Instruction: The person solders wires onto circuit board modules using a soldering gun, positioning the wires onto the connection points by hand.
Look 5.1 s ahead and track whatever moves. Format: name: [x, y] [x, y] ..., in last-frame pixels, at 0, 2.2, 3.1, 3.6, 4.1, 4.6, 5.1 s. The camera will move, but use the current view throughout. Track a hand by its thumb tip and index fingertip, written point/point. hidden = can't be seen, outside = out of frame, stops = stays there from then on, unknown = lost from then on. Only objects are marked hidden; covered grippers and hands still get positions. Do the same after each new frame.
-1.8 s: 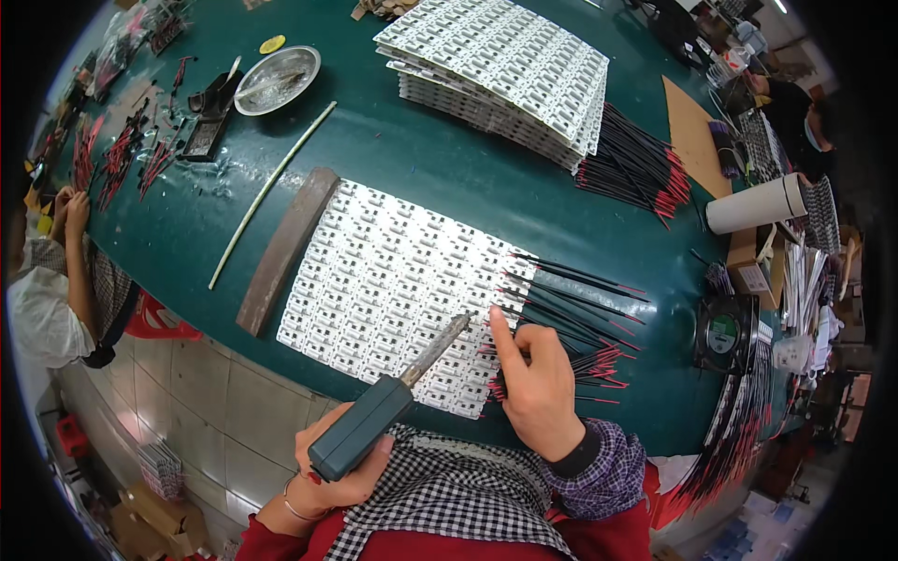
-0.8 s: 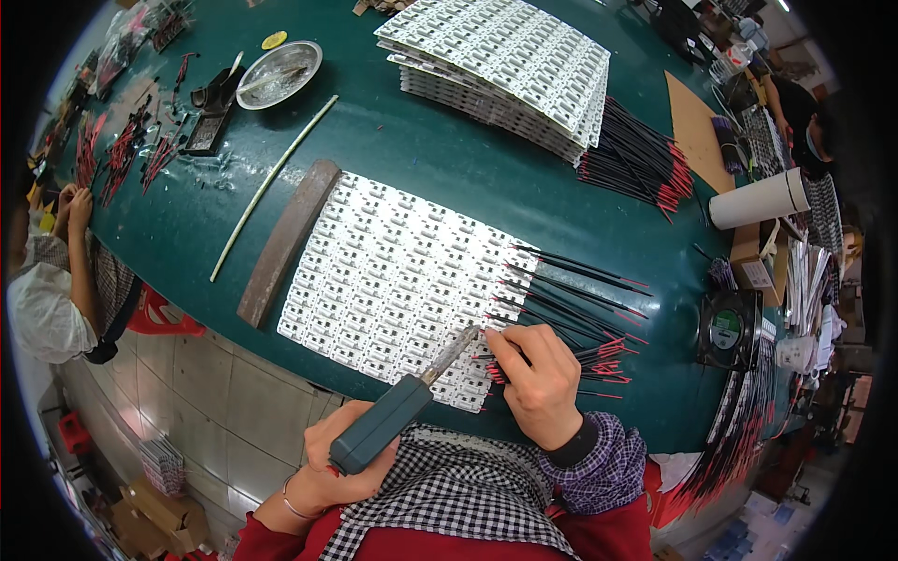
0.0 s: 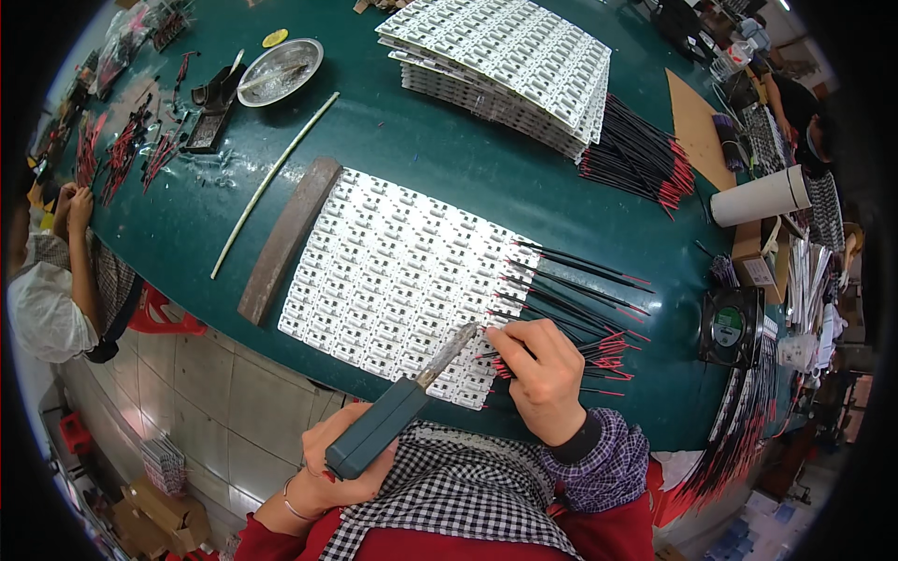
dark teal soldering gun: [393, 410] [387, 416] [384, 421] [392, 415] [381, 420] [390, 421] [340, 411]
left hand: [389, 440]/[383, 416] [388, 453]/[378, 423] [386, 451]/[378, 431] [390, 449]/[382, 427] [387, 450]/[377, 429] [389, 452]/[380, 430] [351, 450]/[342, 426]
right hand: [509, 357]/[495, 331] [515, 379]/[492, 346] [506, 368]/[492, 344] [507, 364]/[492, 346] stops

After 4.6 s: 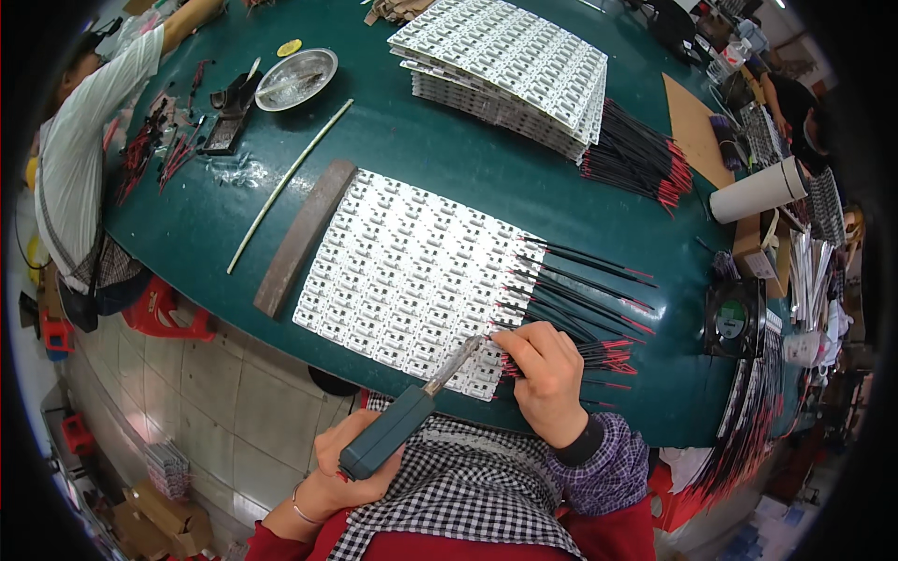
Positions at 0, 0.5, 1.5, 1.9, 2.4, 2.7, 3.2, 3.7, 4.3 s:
dark teal soldering gun: [401, 414] [352, 402] [329, 288] [330, 290] [334, 283] [336, 286] [337, 284] stops
bunch of black wires with red tips: [565, 360] [571, 358] [691, 266] [639, 185] [657, 236] [639, 227] [638, 223] [633, 218] [634, 210]
left hand: [400, 445]/[391, 422] [362, 442]/[353, 418] [361, 331]/[346, 297] [361, 331]/[345, 296] [363, 324]/[353, 299] [368, 324]/[358, 299] [374, 322]/[364, 293] [371, 315]/[367, 292] [377, 315]/[371, 291]
right hand: [521, 355]/[501, 336] [520, 354]/[500, 336] [652, 236]/[648, 194] [612, 168]/[610, 149] [629, 205]/[625, 178] [608, 220]/[600, 203] [609, 210]/[601, 189] [598, 202]/[596, 184] [598, 197]/[597, 184]

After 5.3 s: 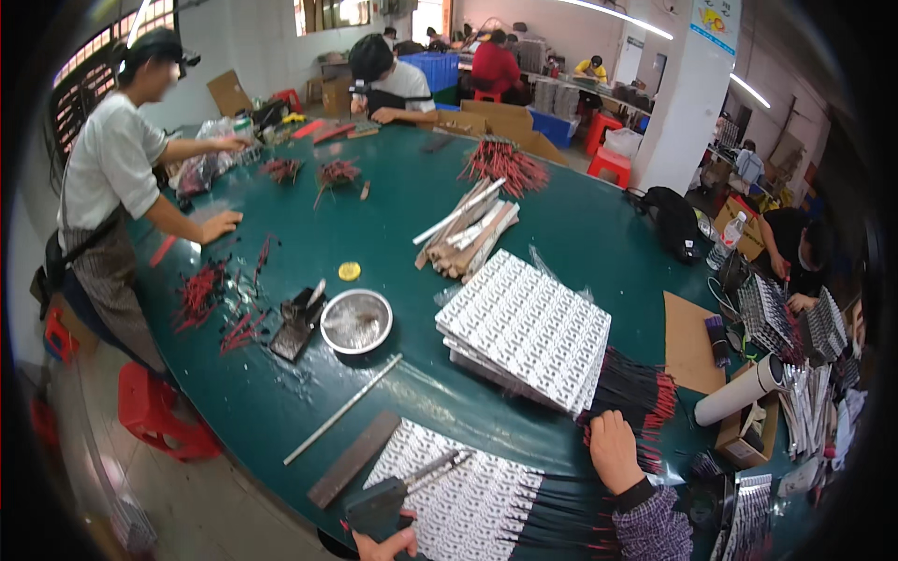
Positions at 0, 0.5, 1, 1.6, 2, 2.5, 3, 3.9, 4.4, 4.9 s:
dark teal soldering gun: [384, 501] [375, 497] [373, 497] [370, 491] [368, 495] outside outside outside stops
bunch of black wires with red tips: [622, 443] [680, 463] [664, 479] [632, 455] [597, 521] outside stops
left hand: [405, 522]/[409, 543] [401, 524]/[399, 508] [399, 524]/[394, 505] [395, 523]/[392, 504] [393, 526]/[389, 505] outside outside stops
right hand: [594, 434]/[595, 433] [693, 431]/[693, 425] [672, 460]/[663, 459] [600, 459]/[603, 454] [558, 517]/[558, 501] outside/[504, 540] outside/[496, 545] stops

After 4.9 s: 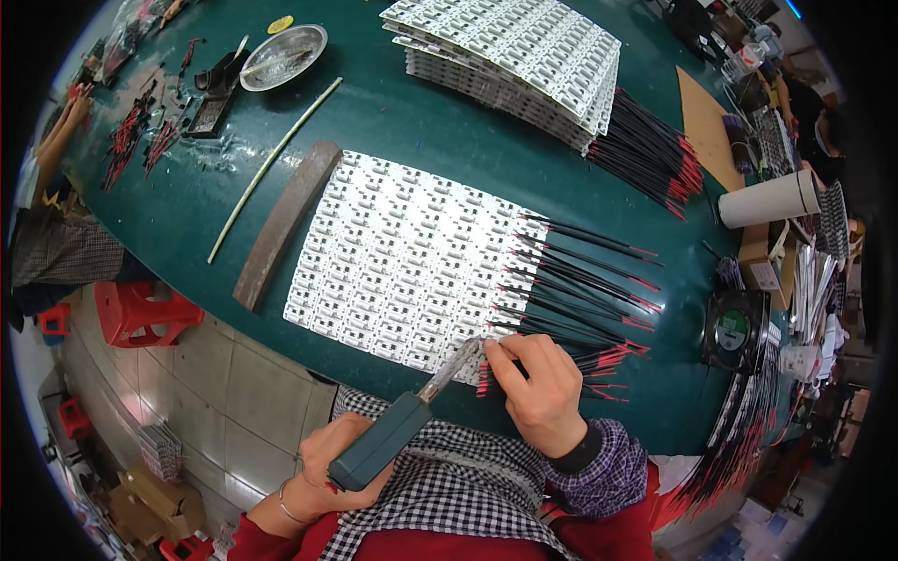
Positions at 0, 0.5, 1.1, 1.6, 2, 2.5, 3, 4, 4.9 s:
dark teal soldering gun: [396, 424] [386, 426] [380, 431] [369, 426] [379, 429] [389, 430] [394, 431] [393, 433] [357, 425]
bunch of black wires with red tips: [550, 372] [557, 358] [557, 358] [547, 391] [546, 390] [546, 388] [547, 386] [552, 377] [541, 400]
left hand: [389, 452]/[384, 429] [384, 451]/[379, 427] [381, 457]/[376, 436] [377, 462]/[368, 436] [380, 461]/[375, 441] [383, 461]/[376, 434] [385, 462]/[379, 438] [383, 468]/[376, 444] [369, 466]/[360, 445]
right hand: [512, 369]/[491, 344] [512, 363]/[496, 344] [509, 364]/[496, 346] [507, 375]/[490, 336] [504, 384]/[490, 357] [502, 387]/[492, 358] [499, 388]/[492, 357] [505, 377]/[490, 361] [501, 394]/[481, 359]

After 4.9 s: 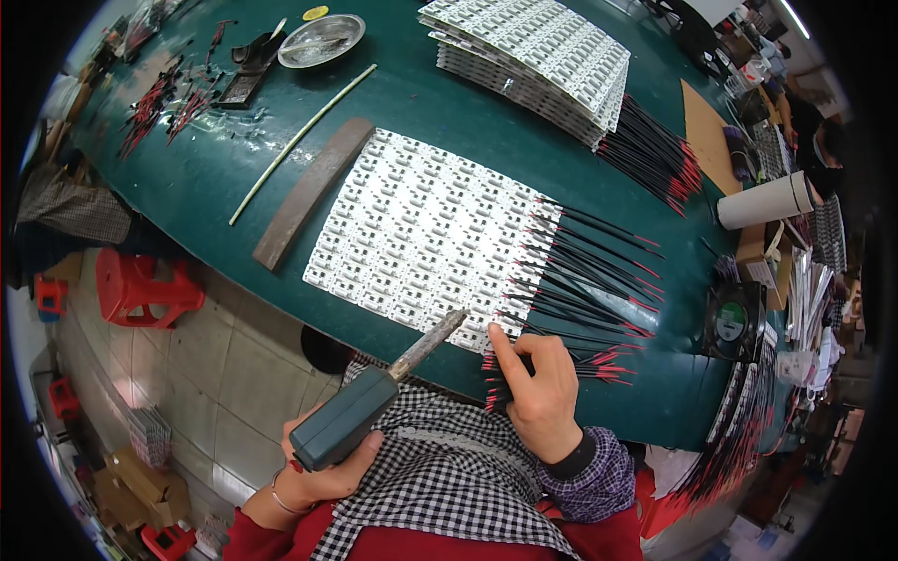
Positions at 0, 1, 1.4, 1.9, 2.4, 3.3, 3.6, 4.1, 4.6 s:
dark teal soldering gun: [365, 400] [385, 413] [395, 414] [386, 421] [390, 417] [393, 419] [395, 419] [324, 406] hidden
bunch of black wires with red tips: [551, 374] [547, 380] [548, 379] [548, 377] [551, 372] [552, 370] [551, 371] [550, 372] [694, 337]
left hand: [374, 443]/[367, 420] [382, 447]/[377, 421] [386, 449]/[379, 419] [381, 447]/[377, 424] [383, 447]/[378, 420] [386, 448]/[380, 425] [382, 453]/[374, 430] [339, 440]/[333, 420] unknown
right hand: [512, 370]/[495, 331] [514, 387]/[493, 346] [507, 376]/[495, 346] [509, 377]/[495, 345] [515, 370]/[497, 345] [516, 367]/[498, 345] [508, 367]/[496, 346] [498, 368]/[492, 344] [639, 308]/[644, 262]

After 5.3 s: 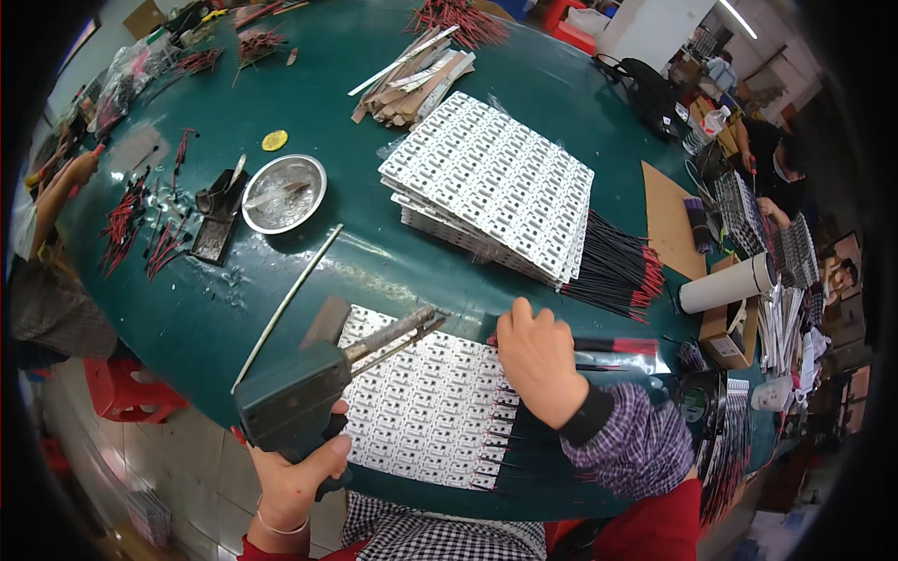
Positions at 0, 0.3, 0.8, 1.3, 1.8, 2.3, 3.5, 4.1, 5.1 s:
dark teal soldering gun: [309, 386] [348, 395] [364, 401] [381, 410] [404, 419] [409, 420] [405, 427] [377, 431] [405, 434]
bunch of black wires with red tips: [578, 344] [552, 377] [542, 380] [540, 378] [540, 380] [539, 378] [539, 374] [542, 398] [540, 396]
left hand: [345, 444]/[318, 391] [374, 441]/[354, 395] [388, 446]/[366, 400] [397, 453]/[381, 422] [402, 455]/[399, 434] [402, 453]/[396, 441] [399, 457]/[392, 442] [390, 463]/[382, 437] [400, 467]/[398, 448]
right hand: [515, 343]/[517, 328] [510, 365]/[502, 329] [506, 382]/[492, 341] [500, 384]/[490, 356] [497, 381]/[489, 355] [500, 379]/[490, 355] [497, 376]/[490, 358] [505, 396]/[493, 352] [496, 395]/[489, 370]

